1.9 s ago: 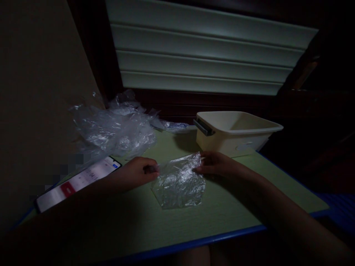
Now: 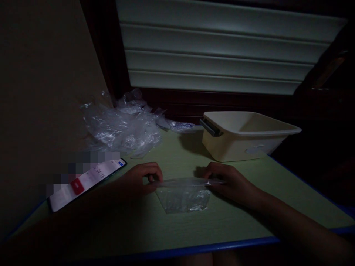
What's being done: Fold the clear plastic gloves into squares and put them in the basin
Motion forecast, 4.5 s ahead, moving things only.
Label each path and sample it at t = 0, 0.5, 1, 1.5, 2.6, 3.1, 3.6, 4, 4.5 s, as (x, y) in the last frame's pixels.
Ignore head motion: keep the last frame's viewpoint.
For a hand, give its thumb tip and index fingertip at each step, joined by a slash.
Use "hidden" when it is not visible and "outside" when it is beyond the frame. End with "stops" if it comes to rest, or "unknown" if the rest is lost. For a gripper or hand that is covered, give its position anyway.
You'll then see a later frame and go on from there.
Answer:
clear plastic glove: (184, 194) (188, 194) (185, 194) (185, 189) (185, 189) (180, 185) (180, 192) (184, 186) (183, 185)
left hand: (159, 184)/(159, 186) (159, 187)/(160, 192) (156, 189)/(159, 198) (145, 189)/(161, 188) (140, 205)/(162, 198) (144, 202)/(161, 197) (154, 204)/(174, 200) (164, 198)/(184, 193) (168, 194)/(179, 194)
right hand: (207, 182)/(206, 185) (207, 188)/(202, 188) (208, 186)/(198, 183) (162, 241)/(164, 190) (204, 209)/(201, 179) (183, 208)/(176, 190) (198, 199)/(183, 199) (201, 196)/(189, 191) (200, 198)/(191, 197)

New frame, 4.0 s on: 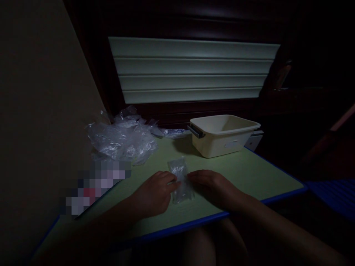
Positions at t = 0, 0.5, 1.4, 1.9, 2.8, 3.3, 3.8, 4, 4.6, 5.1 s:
clear plastic glove: (180, 180) (179, 179) (178, 174) (178, 174) (180, 175) (183, 178) (187, 176) (187, 177) stops
left hand: (166, 192)/(182, 185) (169, 188)/(177, 187) (174, 185)/(176, 187) (175, 185)/(176, 187) (175, 182)/(174, 187) (176, 181)/(174, 186) (181, 186)/(188, 180) (179, 186)/(186, 183) (179, 190)/(183, 185) (180, 190)/(184, 179)
right hand: (194, 185)/(185, 183) (194, 187)/(188, 188) (189, 193)/(186, 185) (191, 182)/(193, 188) (189, 181)/(192, 185) (190, 187)/(191, 187) (188, 187)/(192, 189) (191, 180)/(193, 182) (193, 173)/(188, 174) (194, 174)/(188, 174)

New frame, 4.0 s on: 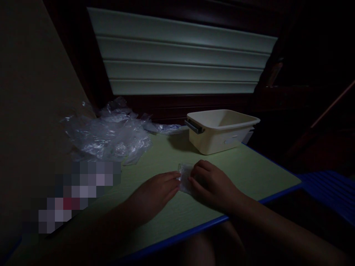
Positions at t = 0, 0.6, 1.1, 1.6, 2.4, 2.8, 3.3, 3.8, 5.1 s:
clear plastic glove: (186, 178) (186, 179) (185, 180) (184, 178) (183, 177) (182, 176) (179, 185) (175, 187) (168, 169)
left hand: (178, 188)/(184, 184) (177, 192)/(182, 187) (178, 193)/(182, 180) (177, 192)/(181, 179) (173, 185)/(179, 185) (172, 179)/(173, 181) (171, 178)/(173, 175) (168, 180)/(170, 174) (166, 169)/(165, 171)
right hand: (190, 181)/(192, 183) (192, 173)/(187, 174) (194, 174)/(186, 174) (203, 193)/(182, 175) (189, 193)/(183, 176) (189, 186)/(185, 178) (185, 181)/(183, 182) (185, 189)/(179, 184) (170, 162)/(173, 159)

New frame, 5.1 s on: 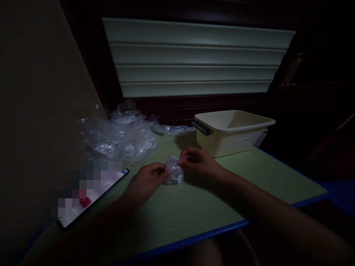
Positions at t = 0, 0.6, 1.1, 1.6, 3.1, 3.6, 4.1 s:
clear plastic glove: (174, 171) (176, 172) (172, 170) (172, 166) (214, 127) (211, 131) (207, 136)
left hand: (172, 170)/(171, 173) (175, 171)/(174, 173) (168, 164)/(168, 169) (167, 162)/(170, 166) (215, 128)/(220, 125) (217, 129)/(221, 126) (218, 128)/(221, 124)
right hand: (176, 164)/(180, 160) (178, 161)/(180, 163) (174, 169)/(173, 165) (176, 162)/(173, 166) (213, 120)/(211, 121) unknown

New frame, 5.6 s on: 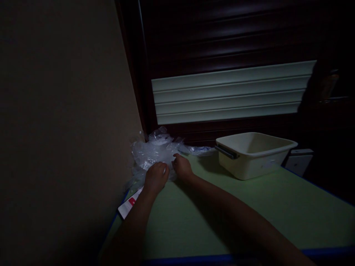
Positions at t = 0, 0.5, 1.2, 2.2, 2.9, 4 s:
clear plastic glove: (168, 160) (180, 156) (201, 176) (206, 178) (196, 176) (205, 195)
left hand: (170, 168)/(169, 162) (173, 166)/(172, 161) (188, 178)/(190, 168) (197, 182)/(200, 182) (182, 165)/(179, 167) (185, 169)/(183, 171)
right hand: (170, 161)/(171, 156) (186, 136)/(186, 135) (215, 148)/(213, 148) (216, 164)/(211, 165) (210, 160)/(208, 157) (206, 164)/(205, 164)

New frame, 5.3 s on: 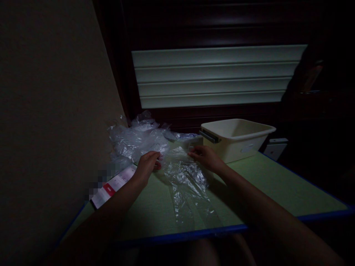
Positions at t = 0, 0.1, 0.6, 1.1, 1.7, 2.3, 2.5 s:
clear plastic glove: (185, 180) (185, 180) (186, 178) (185, 175) (185, 169) stops
left hand: (159, 150)/(159, 150) (160, 151)/(160, 151) (164, 151)/(161, 157) (169, 154)/(161, 158) (165, 151)/(164, 159) (161, 149)/(159, 155) (168, 156)/(160, 156)
right hand: (188, 154)/(190, 157) (188, 153)/(191, 157) (189, 153)/(193, 157) (191, 154)/(191, 153) (193, 152)/(200, 157) (195, 153)/(198, 154) (195, 154)/(197, 152)

